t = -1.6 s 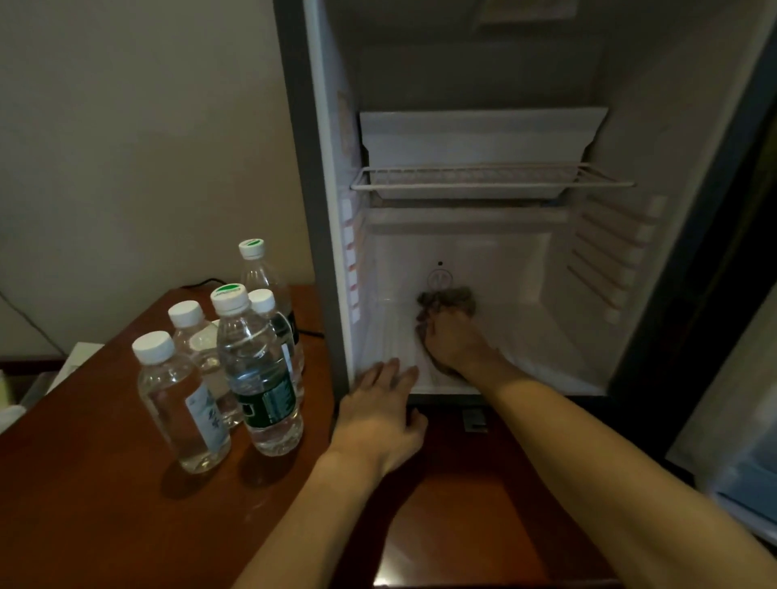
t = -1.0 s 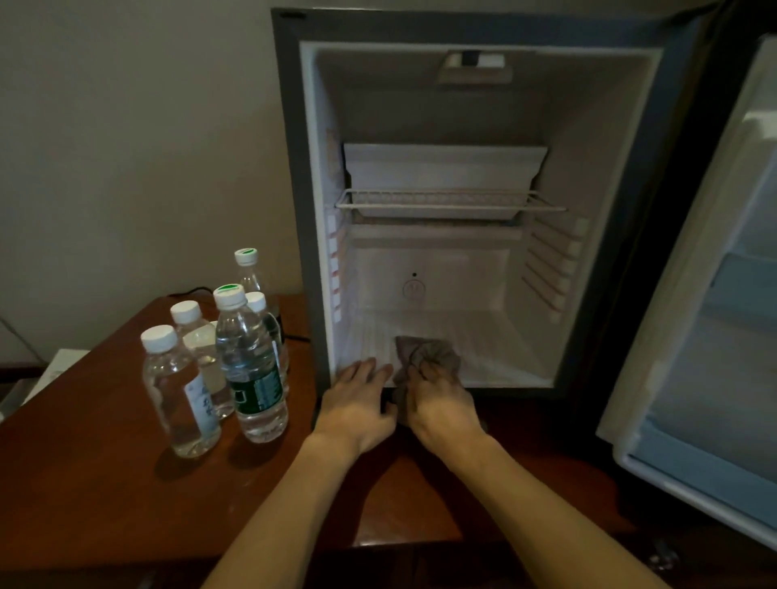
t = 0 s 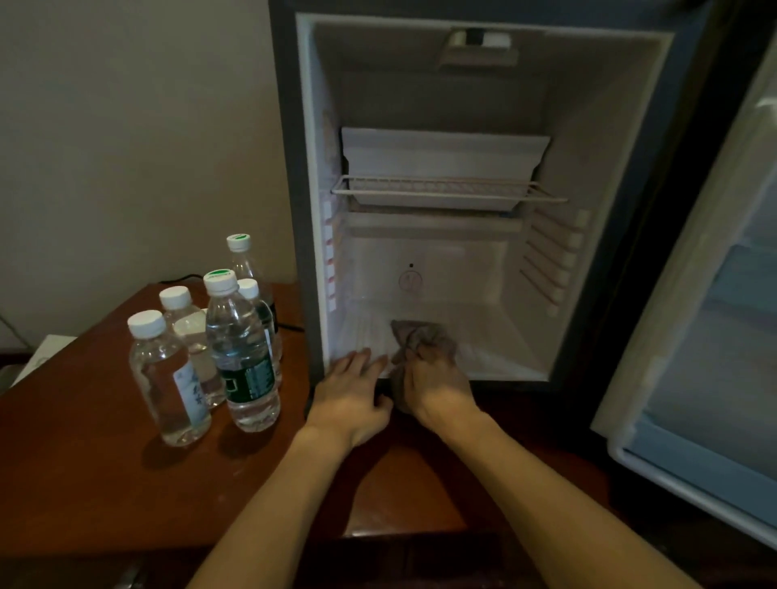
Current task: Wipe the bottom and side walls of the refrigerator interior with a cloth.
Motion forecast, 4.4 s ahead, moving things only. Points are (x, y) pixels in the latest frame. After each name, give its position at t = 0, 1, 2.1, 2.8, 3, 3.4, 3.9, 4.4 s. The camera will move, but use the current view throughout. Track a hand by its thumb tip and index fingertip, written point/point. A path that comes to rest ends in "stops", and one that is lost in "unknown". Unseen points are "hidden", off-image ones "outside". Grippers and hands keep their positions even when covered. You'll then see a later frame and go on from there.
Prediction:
grey-brown cleaning cloth: (421, 347) (416, 316) (415, 308) (425, 377) (423, 377) (427, 374) (420, 344) (423, 342)
right hand: (404, 371)/(411, 354) (401, 329)/(408, 327) (403, 318)/(405, 318) (416, 375)/(403, 356) (419, 377)/(404, 346) (432, 361)/(426, 357) (422, 359)/(414, 332) (407, 356)/(412, 327)

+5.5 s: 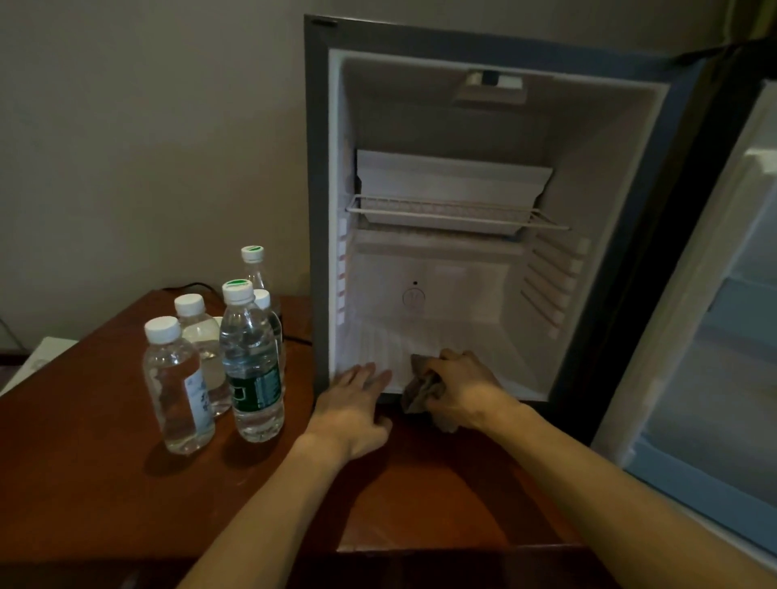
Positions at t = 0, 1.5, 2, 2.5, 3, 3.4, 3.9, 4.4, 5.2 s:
grey-brown cleaning cloth: (426, 389) (366, 280) (368, 291) (366, 288) (363, 304) (366, 295) (377, 278) (374, 306) (381, 307)
left hand: (392, 416)/(392, 361) (400, 372)/(394, 362) stops
right hand: (424, 396)/(423, 367) (369, 289)/(364, 275) (376, 300)/(367, 278) (373, 304)/(363, 287) (362, 314)/(359, 300) (370, 303)/(367, 290) (390, 291)/(383, 278) (382, 320)/(376, 312) (392, 326)/(385, 316)

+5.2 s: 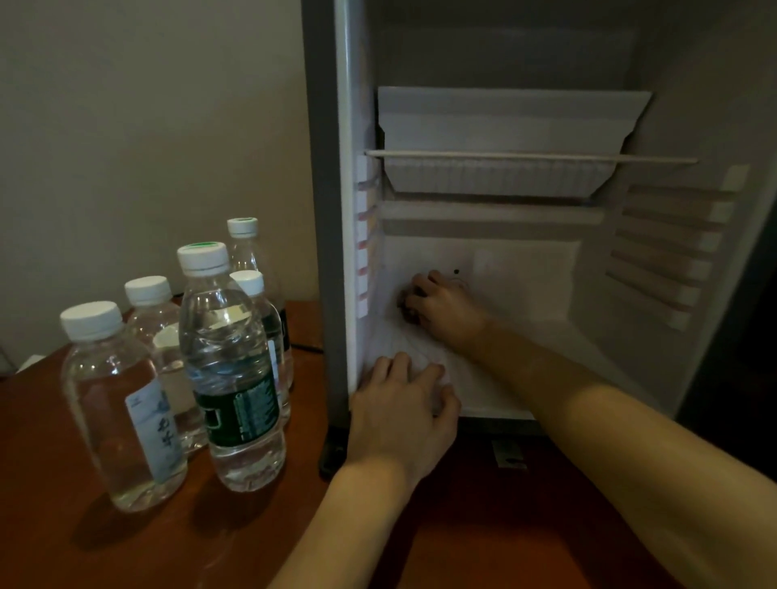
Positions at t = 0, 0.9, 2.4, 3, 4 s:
grey-brown cleaning cloth: (413, 304) (419, 303) (458, 284) (461, 303) (467, 305)
right hand: (428, 327)/(418, 315) (432, 320)/(425, 313) (468, 285)/(467, 278) (465, 305)/(460, 298) (475, 311)/(474, 308)

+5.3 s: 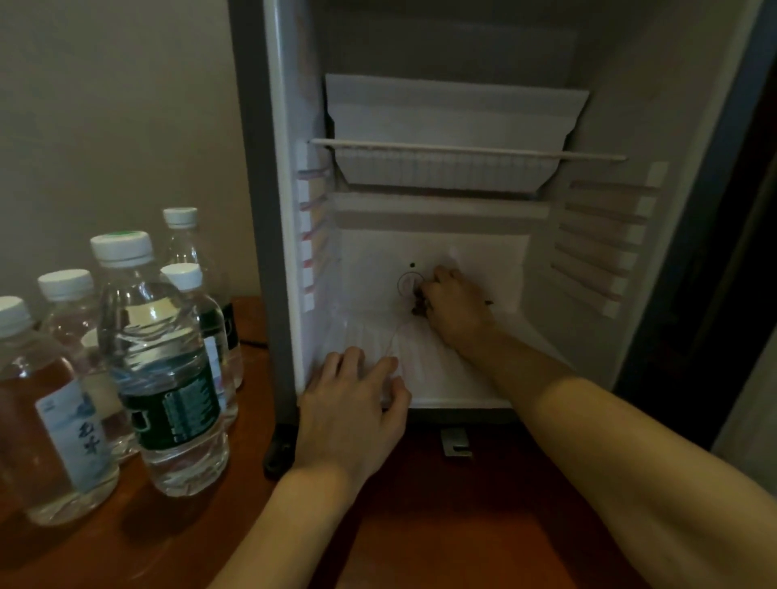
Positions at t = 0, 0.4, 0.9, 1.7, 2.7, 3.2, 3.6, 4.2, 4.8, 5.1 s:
grey-brown cleaning cloth: (424, 300) (442, 271) (439, 302) (437, 299) (447, 292) (429, 301) (472, 259) (477, 297) (488, 299) (488, 289)
right hand: (434, 305)/(428, 297) (452, 268)/(451, 254) (445, 322)/(451, 306) (441, 305)/(438, 293) (451, 294)/(445, 287) (440, 311)/(436, 308) (479, 257)/(475, 252) (484, 304)/(473, 292) (494, 305)/(486, 299) (498, 293)/(487, 288)

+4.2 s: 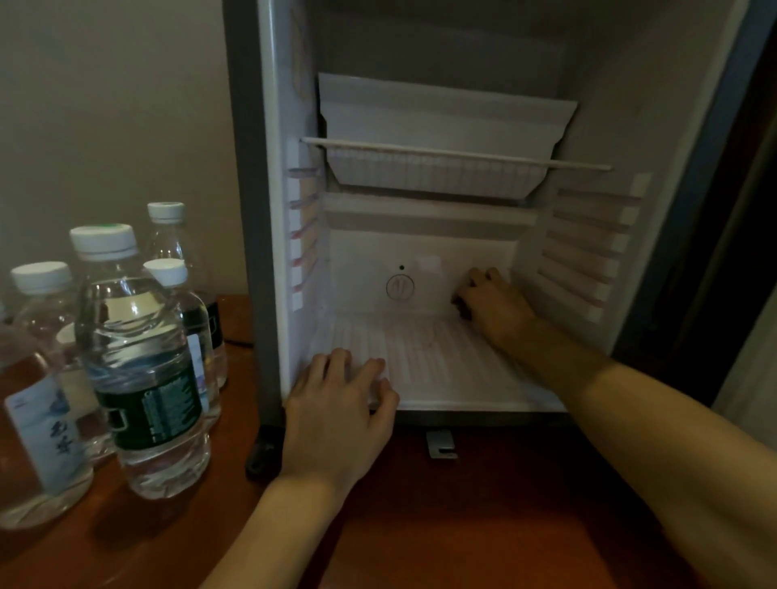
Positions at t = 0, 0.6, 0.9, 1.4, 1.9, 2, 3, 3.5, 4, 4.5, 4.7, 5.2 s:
grey-brown cleaning cloth: (465, 300) (476, 302) (476, 292) (444, 302) (431, 266) (425, 272) (420, 302) (398, 302) (441, 304) (356, 301) (380, 304) (453, 292)
right hand: (471, 306)/(461, 294) (482, 308)/(474, 302) (485, 296)/(475, 291) (451, 316)/(445, 305) (444, 265)/(438, 253) (435, 278)/(427, 267) (431, 307)/(432, 310) (407, 305)/(401, 297) (445, 307)/(441, 299) (361, 310)/(363, 303) (398, 324)/(397, 316) (460, 293)/(456, 286)

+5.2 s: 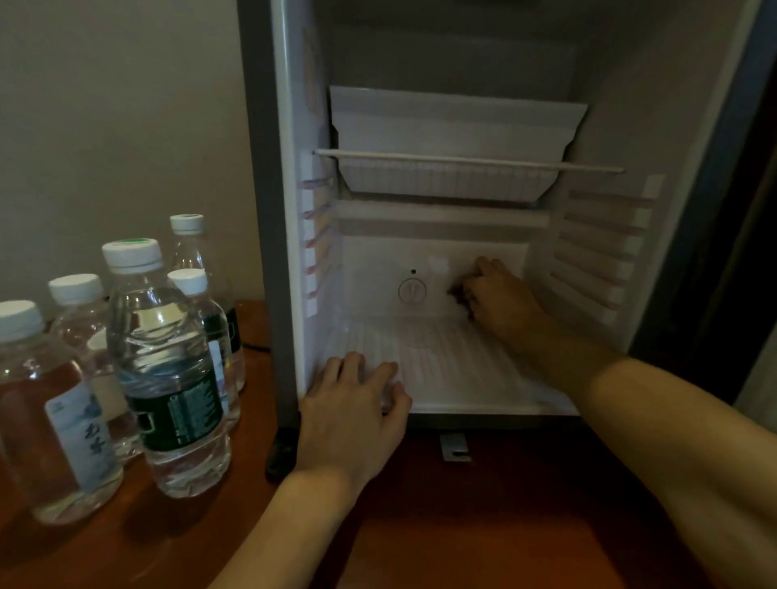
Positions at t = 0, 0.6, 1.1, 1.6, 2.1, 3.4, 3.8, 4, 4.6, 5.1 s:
grey-brown cleaning cloth: (465, 295) (459, 306) (482, 283) (436, 304) (485, 305) (444, 259) (435, 305) (361, 312) (399, 310) (483, 306)
right hand: (472, 296)/(467, 289) (469, 315)/(465, 309) (494, 295)/(483, 277) (443, 309)/(434, 301) (487, 308)/(485, 297) (456, 262)/(456, 260) (442, 314)/(438, 311) (365, 325)/(364, 322) (405, 312)/(406, 306) (489, 309)/(487, 304)

